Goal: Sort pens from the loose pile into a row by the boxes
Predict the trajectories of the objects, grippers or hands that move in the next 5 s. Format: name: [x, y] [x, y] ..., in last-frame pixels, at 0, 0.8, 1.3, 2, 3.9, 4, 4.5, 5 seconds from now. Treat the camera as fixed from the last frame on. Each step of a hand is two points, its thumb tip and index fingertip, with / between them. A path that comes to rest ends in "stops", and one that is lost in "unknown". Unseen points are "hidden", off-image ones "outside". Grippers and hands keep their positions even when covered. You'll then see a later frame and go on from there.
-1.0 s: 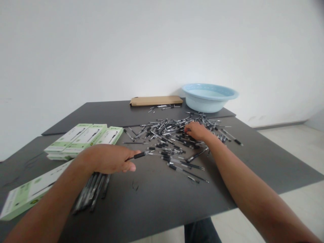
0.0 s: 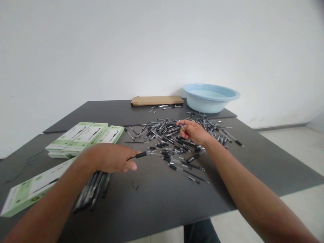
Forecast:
clear pen cap with black clip: [180, 127] [159, 143] [157, 145] [154, 147] [155, 153] [156, 154] stops
right hand: [182, 128]/[178, 125] [161, 143]/[160, 140] [160, 146]/[160, 142] [155, 150]/[156, 146] [152, 159]/[151, 152] [152, 159]/[152, 151] [153, 160]/[149, 156] [151, 161]/[149, 158]

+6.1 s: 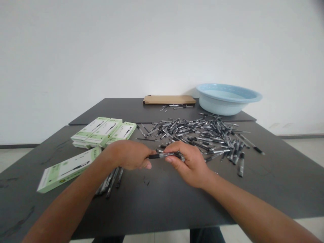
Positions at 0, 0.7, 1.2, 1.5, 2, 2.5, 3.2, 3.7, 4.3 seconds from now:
clear pen with black grip: [152, 157] [150, 155] [148, 154] [146, 150] [146, 147] [145, 147] [147, 150] [149, 151] [152, 152]
clear pen cap with black clip: [169, 154] [179, 146] [189, 130] [196, 123] [205, 119] hidden hidden hidden hidden
clear pen cap with black clip: hidden hidden hidden hidden hidden hidden hidden [179, 137] [174, 149]
left hand: [149, 167]/[155, 158] [147, 164]/[152, 154] [146, 162]/[150, 153] [145, 159]/[142, 161] [144, 157]/[141, 159] [144, 157]/[140, 159] [145, 159]/[139, 163] [147, 160]/[142, 165] [148, 162]/[143, 167]
right hand: [167, 159]/[166, 156] [178, 149]/[177, 146] [192, 128]/[194, 127] [197, 122]/[199, 124] [205, 122]/[203, 123] [204, 133]/[202, 133] [200, 134]/[199, 135] [181, 141]/[181, 140] [170, 152]/[169, 150]

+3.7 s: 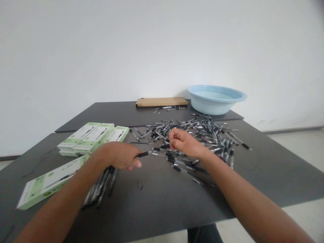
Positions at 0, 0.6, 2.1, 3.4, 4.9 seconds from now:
clear pen cap with black clip: [172, 138] [165, 151] [158, 152] stops
left hand: [140, 164]/[134, 170] [141, 166]/[136, 171] [143, 167]/[137, 170] [144, 164]/[140, 168] [144, 166]/[145, 161]
right hand: [173, 142]/[173, 142] [161, 155]/[161, 153] [153, 158]/[155, 153] [154, 155]/[152, 150] [154, 157]/[154, 153]

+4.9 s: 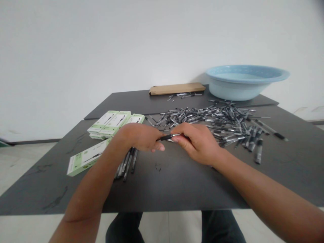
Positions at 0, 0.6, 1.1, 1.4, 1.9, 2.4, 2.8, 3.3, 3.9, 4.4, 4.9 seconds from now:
clear pen with black grip: [164, 138] [162, 139] [162, 140] [160, 140] [160, 140] [160, 139] [160, 139] [161, 140] [161, 142] [166, 142] [174, 132]
clear pen cap with black clip: [176, 135] [186, 127] [180, 124] [179, 129] [179, 130] [179, 131] [180, 131] [172, 137] [171, 139] [179, 140] [184, 126]
left hand: [162, 149]/[162, 145] [162, 150]/[157, 152] [160, 150]/[155, 154] [159, 150]/[154, 154] [159, 150]/[153, 155] [160, 149]/[153, 154] [159, 150]/[154, 153] [157, 150]/[156, 148] [158, 150]/[161, 141] [166, 151]/[161, 148] [172, 148]/[170, 138]
right hand: [173, 140]/[173, 136] [187, 133]/[182, 125] [183, 126]/[178, 123] [180, 132]/[173, 126] [184, 135]/[177, 128] [183, 124]/[181, 125] [188, 125]/[186, 125] [176, 139]/[175, 137] [176, 142]/[175, 139] [168, 151]/[166, 138] [170, 135]/[168, 133]

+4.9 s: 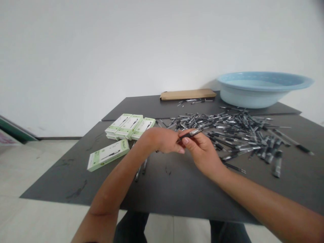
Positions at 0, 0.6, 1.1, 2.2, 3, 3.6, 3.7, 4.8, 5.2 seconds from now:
clear pen with black grip: [185, 136] [162, 158] [156, 163] [139, 171] [143, 165] [158, 158] stops
clear pen barrel with black grip: hidden hidden hidden hidden hidden hidden hidden [198, 123] [192, 138]
left hand: [184, 152]/[181, 142] [168, 149]/[167, 127] [165, 152]/[168, 131] [168, 156]/[172, 141] unknown
right hand: [182, 139]/[180, 137] [159, 146]/[164, 150] [152, 155]/[152, 147] [142, 175]/[142, 166] [143, 171]/[143, 154] [212, 118]/[211, 117] [212, 124]/[212, 125] [199, 131]/[199, 132] [190, 136]/[191, 138]

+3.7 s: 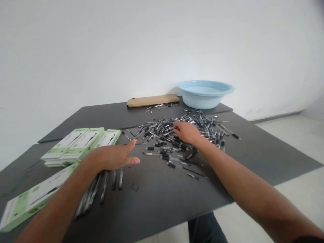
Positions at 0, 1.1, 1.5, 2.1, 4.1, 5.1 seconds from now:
clear pen barrel with black grip: hidden [162, 130] [156, 148] [154, 149] [142, 156] [142, 157]
left hand: [137, 160]/[134, 140] [140, 167]/[140, 147] [149, 162]/[147, 141] [151, 167]/[153, 159] [136, 168]/[140, 150] unknown
right hand: [176, 130]/[176, 130] [164, 138]/[164, 140] [154, 146]/[156, 147] [144, 160]/[149, 152] [187, 141]/[189, 142] [184, 135]/[183, 137]

